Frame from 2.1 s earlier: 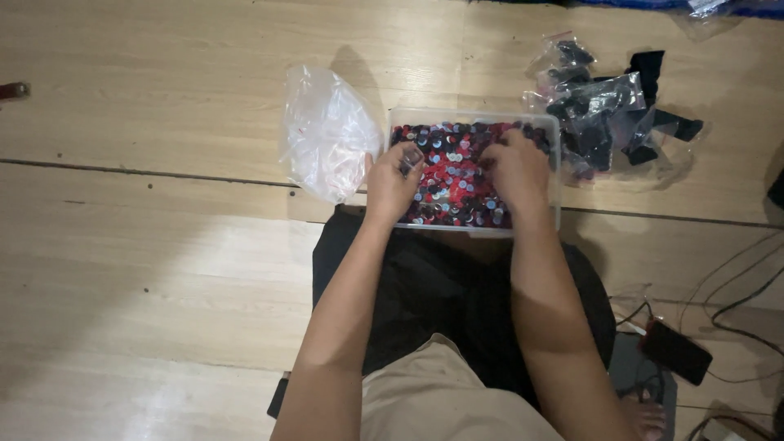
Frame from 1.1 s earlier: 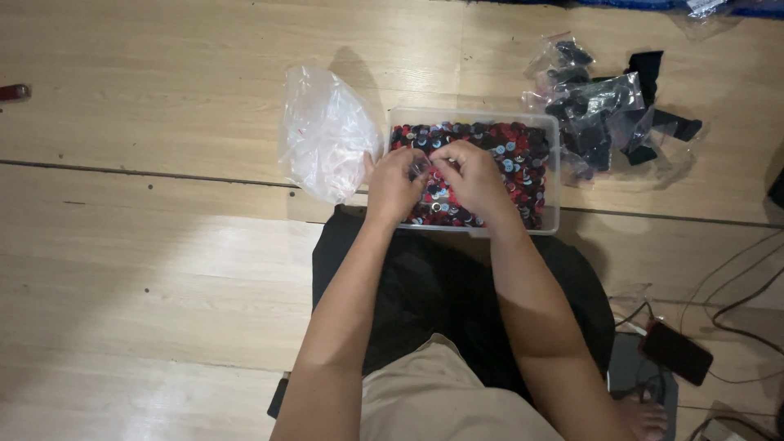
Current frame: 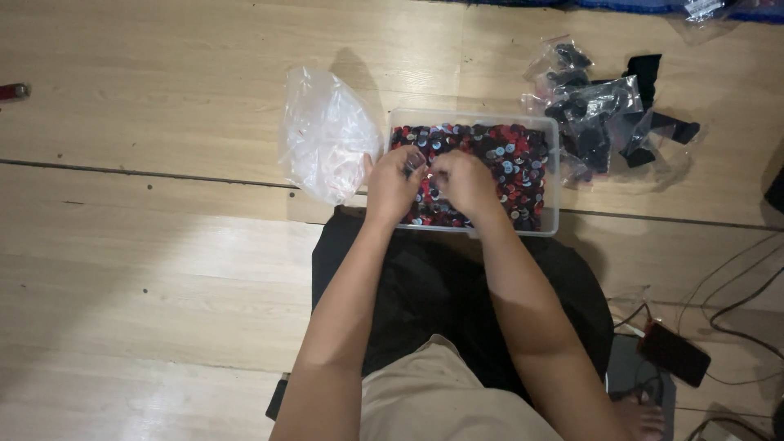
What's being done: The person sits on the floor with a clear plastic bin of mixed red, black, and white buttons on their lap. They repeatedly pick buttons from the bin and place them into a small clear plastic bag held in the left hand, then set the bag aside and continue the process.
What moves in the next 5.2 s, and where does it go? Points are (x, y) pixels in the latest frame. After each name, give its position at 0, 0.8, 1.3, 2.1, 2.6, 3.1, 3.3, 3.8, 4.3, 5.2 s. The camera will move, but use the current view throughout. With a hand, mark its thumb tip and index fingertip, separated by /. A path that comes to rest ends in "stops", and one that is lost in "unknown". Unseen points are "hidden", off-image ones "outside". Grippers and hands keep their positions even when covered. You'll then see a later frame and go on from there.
left hand: (423, 168)/(420, 155) (422, 170)/(419, 155) (423, 168)/(418, 154) (422, 167)/(419, 154) (418, 159)/(409, 143) (422, 167)/(417, 153) (423, 172)/(421, 158) (422, 166)/(415, 151) (423, 172)/(419, 155) (422, 170)/(421, 157)
right hand: (435, 175)/(433, 167) (438, 160)/(439, 153) (442, 167)/(448, 165) (439, 185)/(440, 182) (425, 172)/(422, 162) (451, 179)/(449, 180) (448, 165)/(445, 158) (440, 187)/(439, 176) (437, 166)/(436, 159) (442, 160)/(444, 155)

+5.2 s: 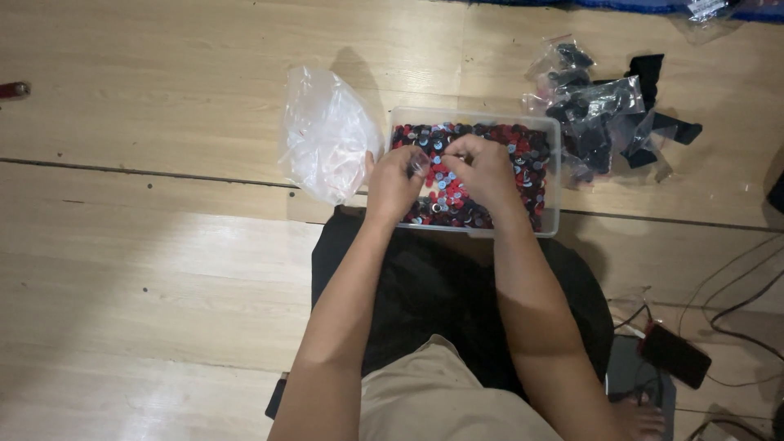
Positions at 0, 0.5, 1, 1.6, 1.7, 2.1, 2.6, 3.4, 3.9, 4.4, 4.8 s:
small clear zip bag: (418, 164) (416, 158) (419, 164) (418, 166) (419, 167) (429, 171) (448, 175) (453, 181) (453, 181) (448, 185) (494, 142)
left hand: (424, 170)/(423, 157) (424, 165)/(419, 152) (425, 169)/(419, 153) (424, 171)/(420, 154) (425, 172)/(420, 154) (435, 175)/(431, 155) (451, 186)/(449, 167) (441, 173)/(443, 169) (441, 174)/(443, 171) (442, 176)/(443, 175) (356, 133)/(351, 126)
right hand: (445, 160)/(446, 155) (425, 205)/(426, 201) (441, 184)/(435, 175) (438, 199)/(440, 190) (439, 202)/(442, 192) (439, 170)/(442, 164) (460, 175)/(459, 161) (467, 172)/(464, 166) (465, 171)/(464, 172) (454, 179)/(453, 178) (518, 137)/(520, 140)

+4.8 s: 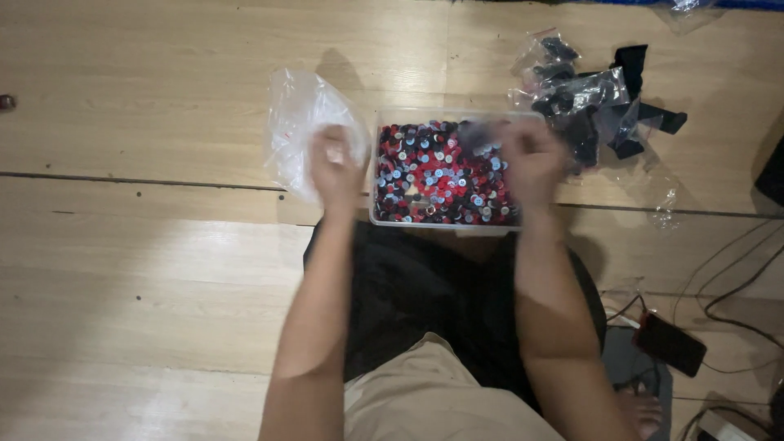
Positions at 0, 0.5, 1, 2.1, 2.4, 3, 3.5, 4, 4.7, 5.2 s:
small clear zip bag: (480, 137) (582, 164) stops
small clear zip bag: hidden hidden hidden (434, 166) (434, 167) (444, 168) (440, 178) (409, 155) (396, 147) (408, 158)
left hand: (343, 133)/(338, 127) (335, 166)/(302, 144) (260, 130)/(277, 163) (412, 161)/(410, 150) (408, 159)/(413, 161) (447, 196)/(435, 146) (452, 199)/(439, 155) (426, 171)/(407, 141) (415, 158)/(396, 138) (423, 175)/(408, 143)
right hand: (505, 132)/(508, 135) (550, 129)/(559, 114) (518, 135)/(522, 121) (459, 155)/(459, 157) (462, 154)/(462, 152) (457, 157)/(461, 159) (455, 174)/(447, 166) (494, 160)/(496, 142) (484, 156)/(475, 157) (447, 155)/(447, 150)

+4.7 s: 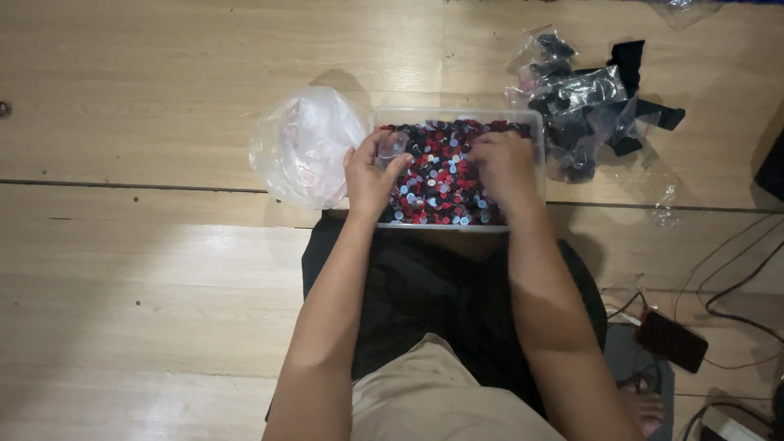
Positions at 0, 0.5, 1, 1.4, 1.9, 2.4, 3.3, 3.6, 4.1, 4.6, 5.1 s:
small clear zip bag: (391, 148) (403, 159) (397, 152) (403, 158) (395, 148) (403, 159) (410, 165) (408, 163) (406, 161) (394, 149) (400, 156)
left hand: (410, 158)/(390, 139) (419, 176)/(403, 144) (418, 166)/(397, 141) (421, 175)/(400, 143) (412, 161)/(395, 140) (417, 173)/(401, 145) (425, 185)/(408, 152) (424, 181)/(406, 149) (423, 178)/(402, 147) (412, 161)/(395, 140) (419, 170)/(399, 147)
right hand: (479, 155)/(470, 157) (443, 155)/(442, 150) (436, 169)/(434, 159) (440, 152)/(440, 146) (422, 166)/(414, 158) (464, 158)/(455, 153) (433, 152)/(422, 146) (432, 149)/(429, 140) (446, 150)/(446, 145) (426, 181)/(424, 170) (453, 162)/(454, 156)

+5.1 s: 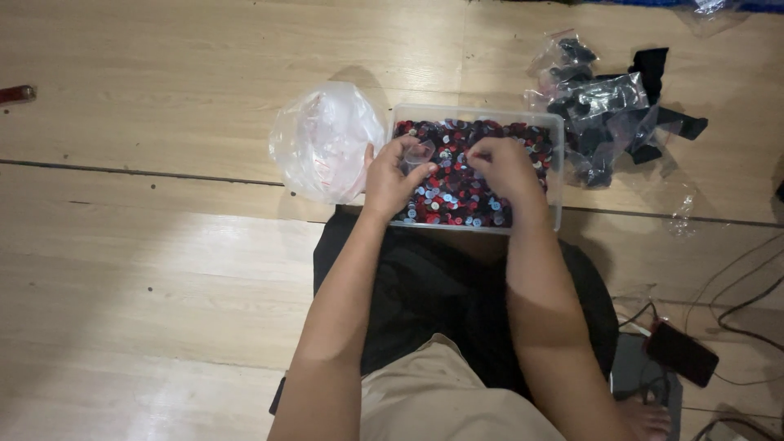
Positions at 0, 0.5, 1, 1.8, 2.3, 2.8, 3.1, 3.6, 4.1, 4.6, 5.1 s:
left hand: (436, 168)/(417, 144) (441, 186)/(427, 156) (438, 172)/(419, 147) (437, 173)/(422, 149) (438, 176)/(421, 150) (436, 172)/(420, 147) (438, 176)/(421, 150) (440, 176)/(422, 148) (438, 178)/(422, 150) (426, 159)/(412, 140) (437, 176)/(420, 147)
right hand: (470, 162)/(471, 155) (451, 159)/(448, 152) (465, 191)/(463, 181) (471, 166)/(468, 164) (478, 155)/(480, 152) (447, 180)/(449, 169) (453, 175)/(454, 170) (455, 158)/(453, 153) (456, 149)/(459, 147) (427, 189)/(425, 179) (441, 155)/(444, 151)

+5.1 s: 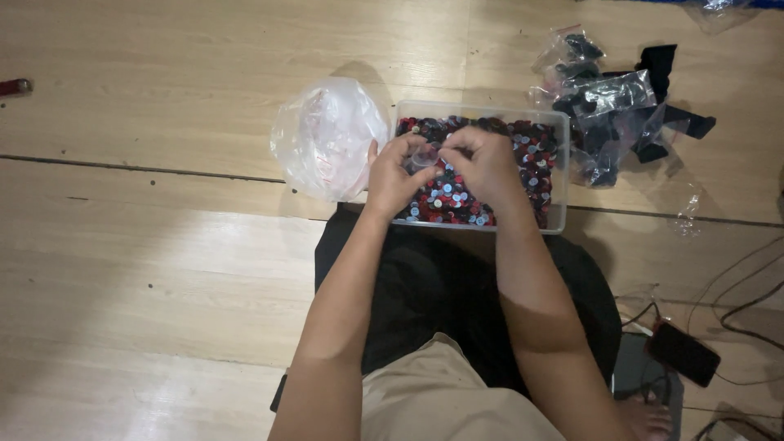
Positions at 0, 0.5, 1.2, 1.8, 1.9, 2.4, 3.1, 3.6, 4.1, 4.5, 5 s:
left hand: (440, 173)/(423, 143) (431, 160)/(417, 139) (439, 173)/(423, 146) (440, 173)/(424, 146) (440, 173)/(424, 145) (442, 179)/(427, 151) (437, 165)/(419, 140) (437, 164)/(419, 142) (440, 168)/(421, 143) stops
right hand: (444, 152)/(447, 148) (441, 182)/(439, 173) (473, 153)/(475, 149) (468, 192)/(462, 182) (462, 194)/(459, 184) (461, 147)/(463, 137) (489, 178)/(494, 171) (470, 175)/(463, 175) (501, 155)/(493, 147) (461, 155)/(457, 147) (448, 181)/(446, 172)

